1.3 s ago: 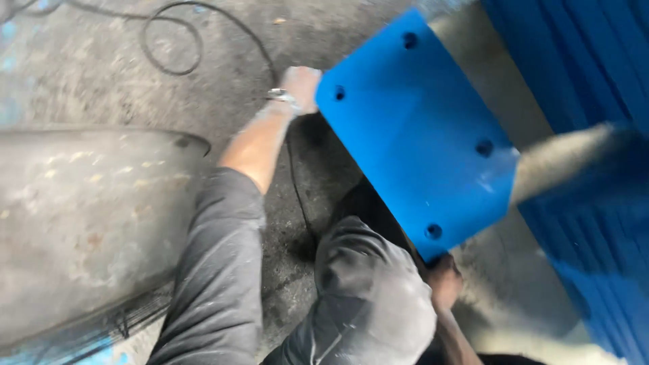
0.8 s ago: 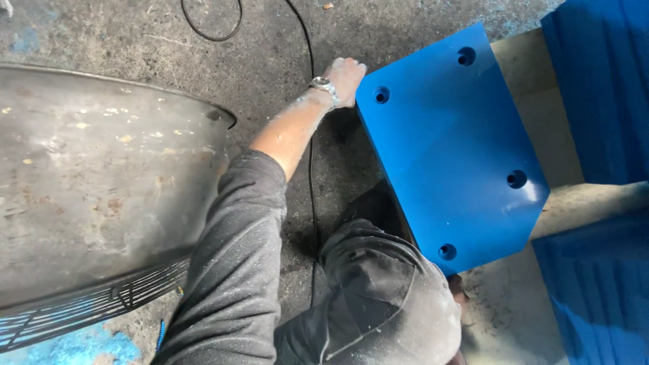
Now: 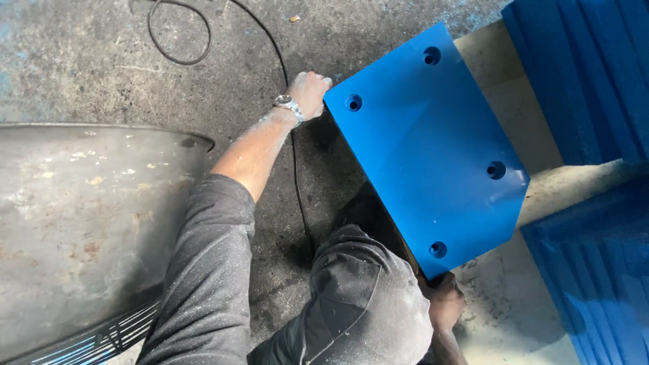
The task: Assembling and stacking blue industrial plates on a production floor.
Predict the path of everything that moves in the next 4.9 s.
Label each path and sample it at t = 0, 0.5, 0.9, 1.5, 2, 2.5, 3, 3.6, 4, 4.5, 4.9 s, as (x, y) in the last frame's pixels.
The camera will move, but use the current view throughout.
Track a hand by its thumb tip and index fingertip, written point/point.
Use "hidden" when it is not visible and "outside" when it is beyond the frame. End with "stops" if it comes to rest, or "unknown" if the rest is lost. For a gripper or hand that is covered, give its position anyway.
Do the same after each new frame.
blue plate with four holes and a cut corner: (428, 150) (419, 150) (408, 146) (418, 149) (412, 147) (414, 151) (417, 152) (420, 151) (429, 149) (422, 152) (420, 153)
left hand: (319, 97)/(323, 91) (313, 101)/(317, 87) (344, 93)/(343, 66) (409, 61)/(391, 43) (404, 49)/(390, 31) (406, 49)/(388, 35) (407, 46)/(392, 38) (410, 53)/(394, 43) (360, 93)/(341, 77) (343, 103)/(325, 84) (343, 103)/(323, 83)
right hand: (420, 276)/(442, 281) (412, 274)/(431, 280) (474, 246)/(491, 244) (503, 203)/(503, 206) (500, 203)/(501, 206) (503, 202)/(503, 206) (504, 202)/(504, 207) (504, 207)/(503, 209) (493, 239)/(490, 240) (463, 251)/(458, 254) (461, 252)/(457, 256)

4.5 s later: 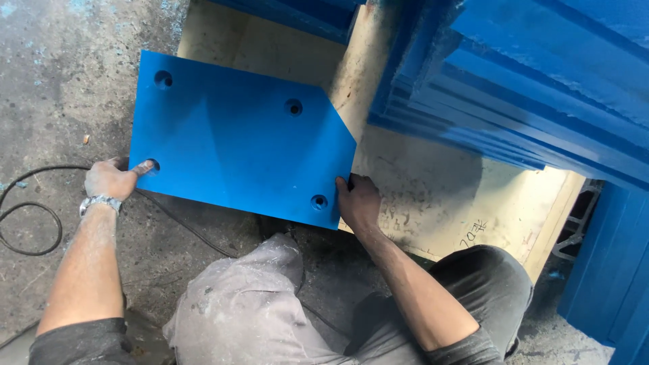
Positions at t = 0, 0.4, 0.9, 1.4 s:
left hand: (154, 165)/(132, 165) (153, 166)/(129, 166) (154, 167)/(126, 171) (157, 169)/(124, 181)

